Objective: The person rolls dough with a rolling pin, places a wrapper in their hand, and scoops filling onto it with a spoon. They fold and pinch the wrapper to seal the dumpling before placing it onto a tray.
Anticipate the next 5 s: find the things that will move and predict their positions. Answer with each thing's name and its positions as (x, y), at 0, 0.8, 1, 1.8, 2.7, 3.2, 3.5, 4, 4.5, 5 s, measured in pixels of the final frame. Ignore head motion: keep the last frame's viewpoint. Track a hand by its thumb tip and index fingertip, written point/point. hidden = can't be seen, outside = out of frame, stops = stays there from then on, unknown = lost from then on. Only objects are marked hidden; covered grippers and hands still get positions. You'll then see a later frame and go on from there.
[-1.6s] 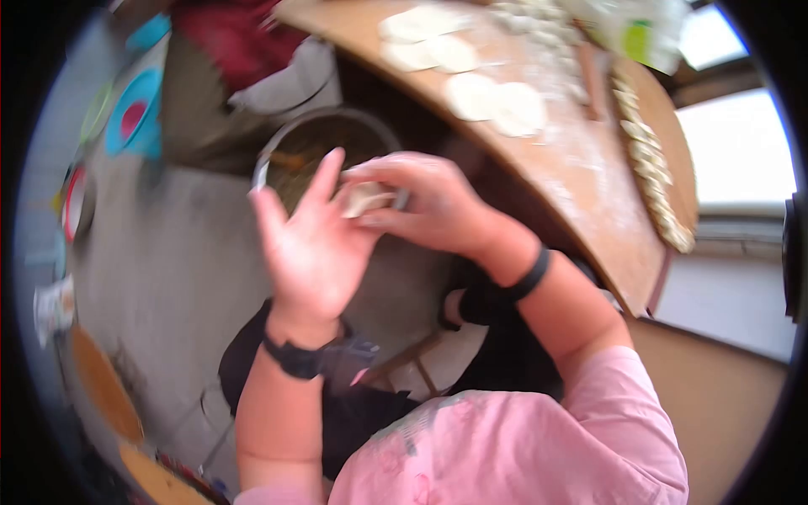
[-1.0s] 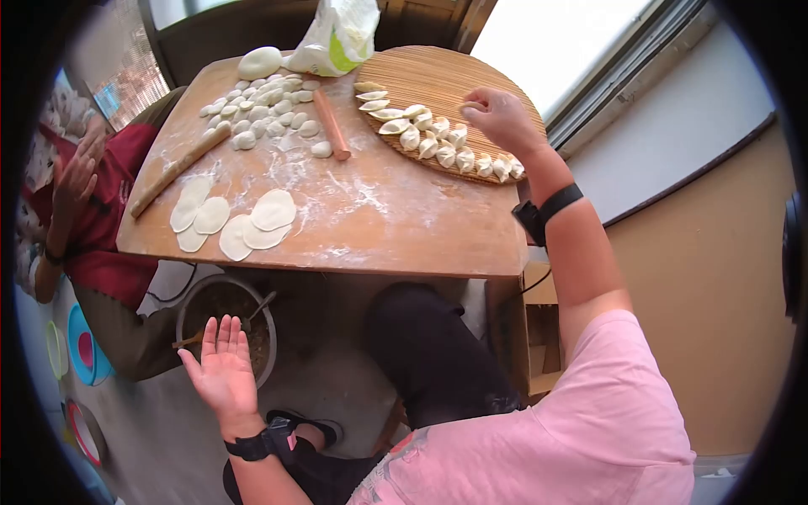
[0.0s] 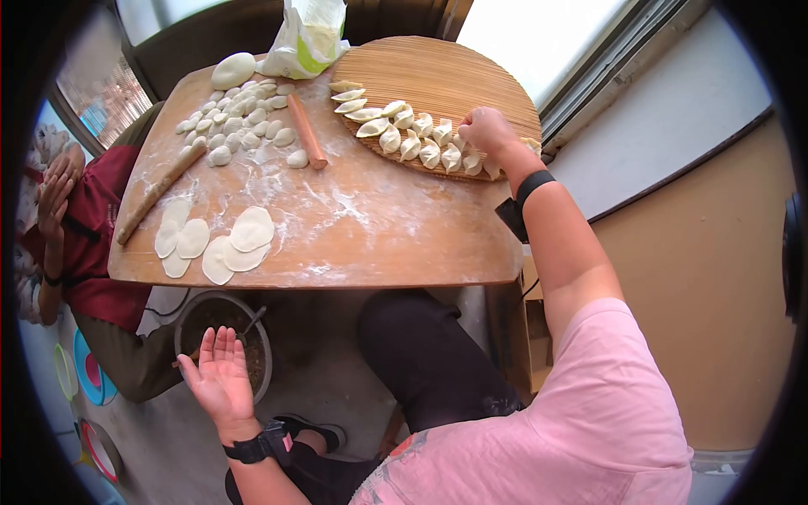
white and green flour bag: (307, 39) (302, 33) (308, 27) (323, 30) stops
round white dumpling wrapper: (251, 229) (251, 229) (251, 229) (251, 229) (207, 366) (198, 395) (197, 395) (196, 398) (219, 378) (198, 387)
metal spoon: (251, 324) (251, 324) (251, 324) (251, 324) (251, 324) (237, 339) (254, 340) (264, 360) (211, 364) (206, 373)
left hand: (178, 352)/(209, 329) (169, 355)/(197, 333) (172, 354)/(200, 334) (177, 362)/(202, 342) (172, 388)/(184, 363) (178, 405)/(180, 388) (177, 407)/(179, 390) (176, 408)/(178, 393) (185, 402)/(190, 375) (172, 421)/(175, 385)
right hand: (461, 129)/(463, 132) (324, 54)/(326, 41) (336, 23)/(332, 22) (320, 50)/(321, 45) (206, 353)/(202, 341) (243, 331)/(241, 330) (258, 336)/(261, 335) (261, 353)/(262, 353) (224, 364)/(215, 364) (229, 366)/(204, 374)

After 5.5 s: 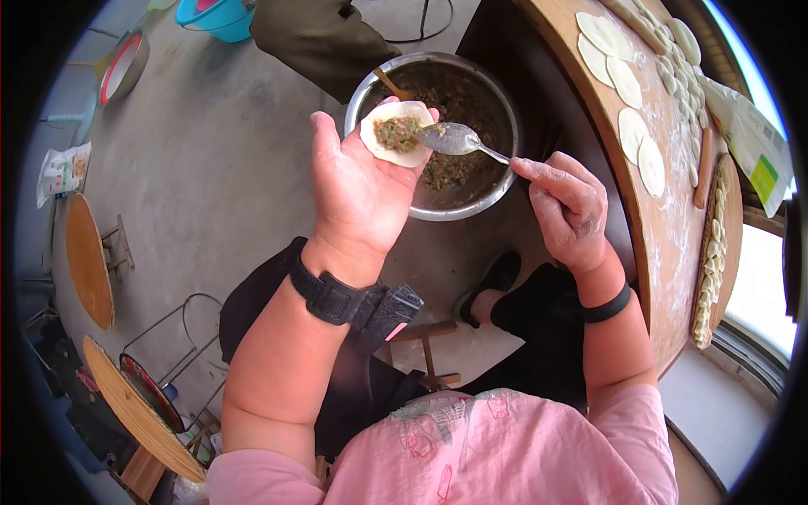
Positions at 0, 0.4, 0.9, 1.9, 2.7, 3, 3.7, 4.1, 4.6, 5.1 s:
round white dumpling wrapper: (398, 134) (404, 134) (395, 131) (388, 128) (413, 142) (433, 150) (456, 181) (467, 197) (482, 191) (445, 174)
metal spoon: (460, 141) (443, 156) (470, 123) (453, 148) (472, 145) hidden hidden hidden hidden hidden
left hand: (318, 111)/(401, 95) (367, 117)/(406, 101) (360, 117)/(393, 98) (355, 112)/(387, 92) (358, 110)/(421, 105) (377, 109)/(443, 111) (398, 119)/(497, 150) (533, 270)/(501, 151) (484, 182)/(506, 181) (433, 162)/(481, 148)
right hand: (538, 187)/(516, 162) (522, 203)/(500, 180) (527, 167)/(511, 141) (517, 168)/(495, 160) (496, 172)/(487, 153) (477, 187)/(473, 171) (486, 182)/(483, 165) (500, 192)/(511, 186) (515, 199)/(531, 152) (504, 187)/(515, 169)

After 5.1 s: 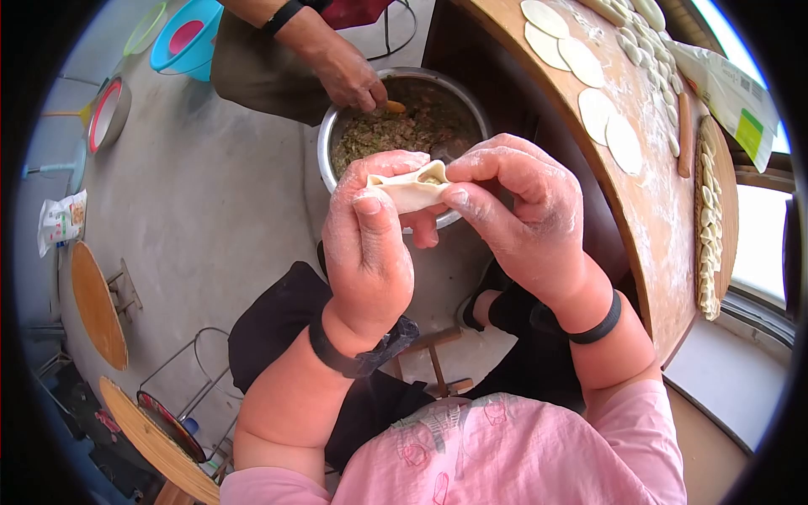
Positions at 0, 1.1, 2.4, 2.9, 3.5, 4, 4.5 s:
round white dumpling wrapper: (409, 188) (441, 197) (457, 226) (423, 221) (444, 214) (470, 226) (514, 224)
left hand: (361, 189)/(418, 162) (409, 190)/(439, 139) (430, 205)/(462, 176) (301, 154)/(423, 134) (330, 153)/(469, 163) (342, 158)/(483, 165) (390, 153)/(512, 163)
right hand: (448, 196)/(457, 176) (452, 176)/(445, 172) (470, 188)/(412, 196) (443, 262)/(437, 185) (441, 227)/(440, 200) (476, 261)/(443, 179) (500, 235)/(488, 161)

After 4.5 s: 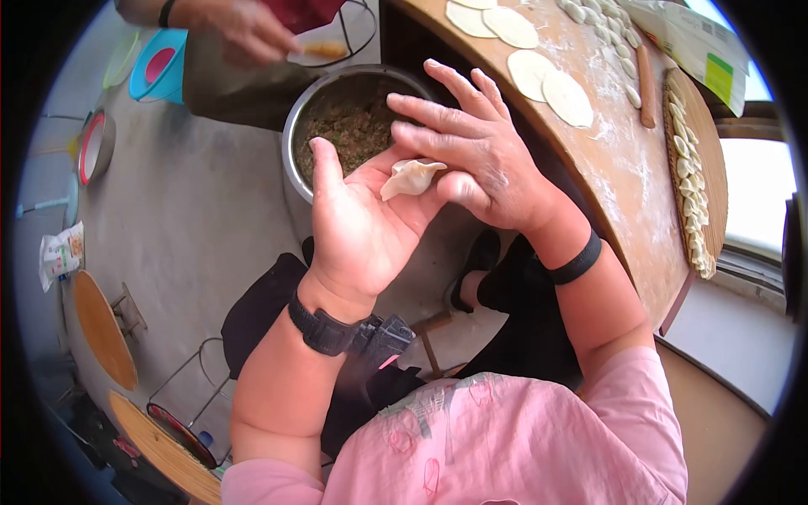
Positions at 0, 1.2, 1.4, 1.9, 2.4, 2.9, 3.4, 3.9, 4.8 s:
round white dumpling wrapper: (412, 178) (719, 239) (720, 238) (716, 240) (735, 257) hidden hidden hidden hidden
metal spoon: hidden hidden hidden hidden hidden hidden (403, 145) (401, 168) (402, 189)
round white dumpling wrapper: (568, 98) (568, 98) (568, 98) (568, 98) (556, 88) (469, 106) (312, 153) stops
left hand: (316, 141)/(424, 128) (391, 105)/(440, 121) (399, 100)/(445, 119) (385, 103)/(440, 123) (384, 115)/(439, 131) (336, 114)/(415, 113) (291, 149)/(302, 128) stops
right hand: (420, 197)/(404, 132) (709, 225)/(708, 224) (711, 223)/(708, 224) (713, 226)/(710, 227) (574, 107)/(572, 105) (495, 99)/(490, 89) (433, 155)/(425, 146) (428, 170)/(426, 168) (441, 176)/(430, 176)

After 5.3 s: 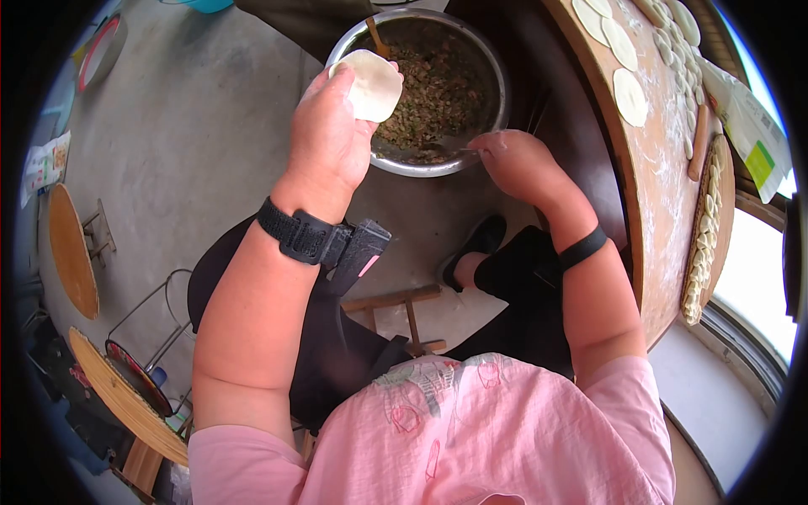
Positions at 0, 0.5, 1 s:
metal spoon: (452, 149) (464, 136) (458, 142)
right hand: (494, 151)/(479, 150) (506, 144)/(494, 140) (500, 143)/(487, 140)

